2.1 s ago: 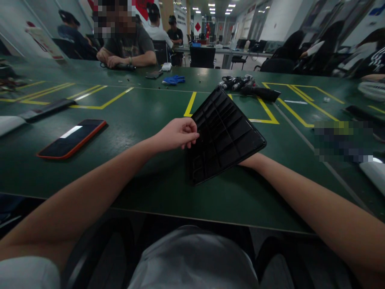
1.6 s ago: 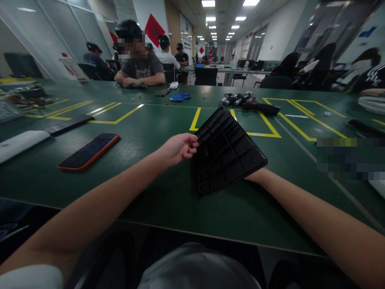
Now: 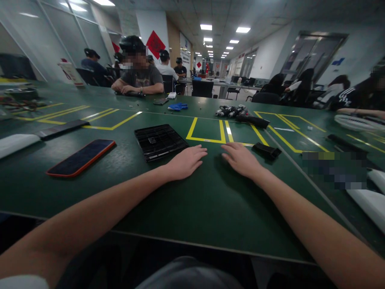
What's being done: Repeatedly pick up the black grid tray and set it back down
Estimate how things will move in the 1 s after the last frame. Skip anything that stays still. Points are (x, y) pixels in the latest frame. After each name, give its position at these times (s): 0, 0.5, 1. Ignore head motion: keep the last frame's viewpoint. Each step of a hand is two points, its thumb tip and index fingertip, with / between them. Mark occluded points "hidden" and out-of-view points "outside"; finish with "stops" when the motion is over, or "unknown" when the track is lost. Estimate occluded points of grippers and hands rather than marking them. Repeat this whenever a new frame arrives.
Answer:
left hand: (203, 165)/(209, 159) (208, 168)/(210, 163) (180, 139)/(180, 137)
right hand: (225, 154)/(223, 148) (258, 149)/(263, 146) (257, 149)/(263, 145)

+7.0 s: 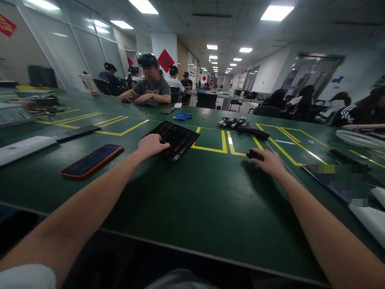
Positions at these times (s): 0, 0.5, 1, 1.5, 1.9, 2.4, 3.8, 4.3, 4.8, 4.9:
black grid tray: (174, 140) (156, 142) (156, 142) (156, 142) (156, 142) (161, 143) (217, 168) stops
small black plastic bracket: (256, 156) (266, 161) (266, 161) (263, 159) (263, 158) (261, 158) hidden hidden hidden hidden
left hand: (169, 144)/(161, 145) (179, 149)/(187, 142) (197, 164)/(200, 156) (181, 153)/(179, 153) (158, 140)/(156, 137) (155, 134)/(150, 136) (204, 163)/(205, 161) (200, 156)/(194, 161) (202, 162)/(199, 166) (201, 162)/(199, 167)
right hand: (252, 159)/(251, 149) (236, 161)/(238, 151) (257, 157)/(261, 150) (260, 160)/(265, 156) stops

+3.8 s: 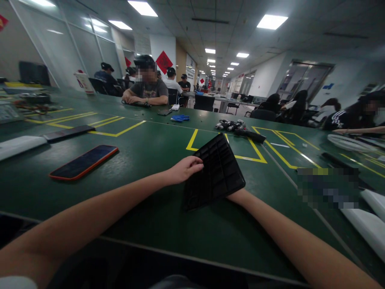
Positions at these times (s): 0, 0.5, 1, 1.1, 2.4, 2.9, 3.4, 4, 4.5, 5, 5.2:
black grid tray: (214, 172) (214, 171) (214, 172) (214, 172) (215, 172) (215, 173) (212, 167) (166, 146) (161, 146) stops
left hand: (201, 166)/(202, 164) (198, 159)/(191, 164) (199, 165)/(196, 169) (199, 165)/(196, 170) (200, 168)/(199, 169) (199, 167)/(196, 165) (197, 169)/(194, 159) (161, 140)/(154, 143) (193, 169)/(202, 166) (204, 175)/(205, 165) (203, 176)/(205, 165)

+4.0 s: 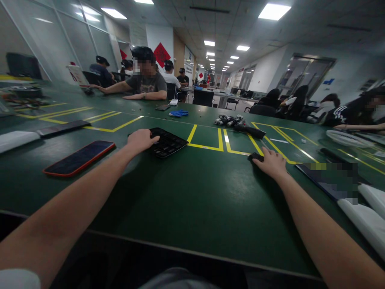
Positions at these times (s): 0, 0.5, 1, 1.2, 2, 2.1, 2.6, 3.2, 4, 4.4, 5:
left hand: (159, 136)/(152, 139) (192, 165)/(201, 162) (203, 171)/(204, 161) (202, 172)/(204, 161) (198, 173)/(203, 162) (198, 173)/(203, 162) unknown
right hand: (254, 158)/(262, 148) (206, 176)/(207, 161) (198, 183)/(201, 163) (198, 182)/(198, 162) (201, 183)/(200, 165) (202, 184)/(200, 165) (246, 154)/(251, 147) (249, 156)/(255, 151) (250, 156)/(255, 154) stops

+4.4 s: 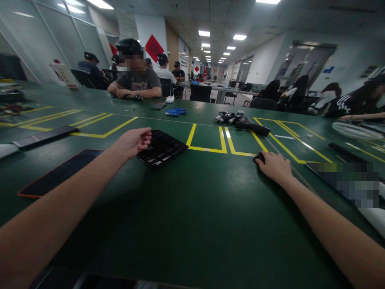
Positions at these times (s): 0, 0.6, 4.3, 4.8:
black grid tray: (159, 148) (160, 147) (197, 156) (162, 136)
small black plastic bracket: (260, 157) (260, 157) hidden (244, 153)
left hand: (151, 128)/(150, 135) (159, 147)/(145, 149) (188, 164)/(180, 151) (158, 132)/(152, 131)

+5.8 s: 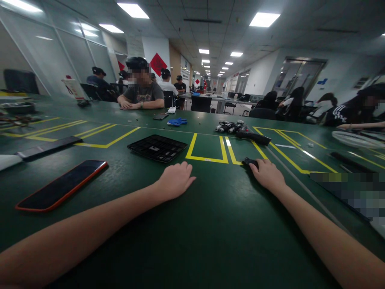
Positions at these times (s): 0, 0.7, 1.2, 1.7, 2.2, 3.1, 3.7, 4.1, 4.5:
black grid tray: (157, 148) (157, 148) (162, 148) (200, 163) (201, 170) stops
left hand: (196, 179)/(191, 178) (154, 142)/(154, 143) (163, 151)/(155, 150) (193, 168)/(190, 162) (175, 162)/(176, 155) (187, 170)/(186, 167) (187, 170)/(193, 168) (192, 166)/(190, 168) (189, 169)/(190, 167)
right hand: (252, 163)/(256, 163) (251, 164)/(256, 162) (243, 169)/(246, 163) (203, 171)/(201, 161) (202, 177)/(201, 162) (201, 173)/(198, 161) (202, 177)/(198, 164) unknown

